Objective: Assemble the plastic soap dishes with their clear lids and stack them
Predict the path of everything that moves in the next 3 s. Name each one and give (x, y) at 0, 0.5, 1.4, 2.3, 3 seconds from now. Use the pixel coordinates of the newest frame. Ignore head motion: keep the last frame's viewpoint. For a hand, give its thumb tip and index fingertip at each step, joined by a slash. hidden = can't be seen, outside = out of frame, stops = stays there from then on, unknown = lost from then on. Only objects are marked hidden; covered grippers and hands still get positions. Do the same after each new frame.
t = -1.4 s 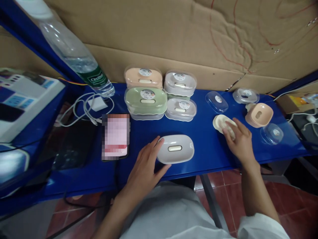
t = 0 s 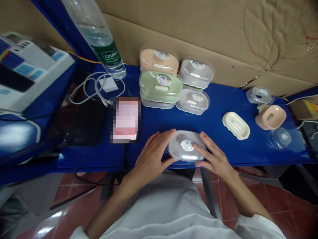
gray soap dish: (186, 147) (186, 144) (199, 97) stops
clear lid with sticker: (187, 145) (188, 142) (201, 91) stops
cream soap dish base: (236, 125) (236, 125) (238, 123) (192, 145) hidden
peach soap dish: (271, 117) (271, 117) (271, 117) (237, 130) (187, 143)
left hand: (175, 156)/(176, 131) (176, 155)/(175, 129) (173, 153)/(177, 134) (179, 152)/(183, 146) (176, 155)/(182, 137)
right hand: (195, 162)/(194, 146) (197, 157)/(198, 143) (232, 128)/(243, 112) (238, 145)/(240, 136) (253, 116)/(272, 110)

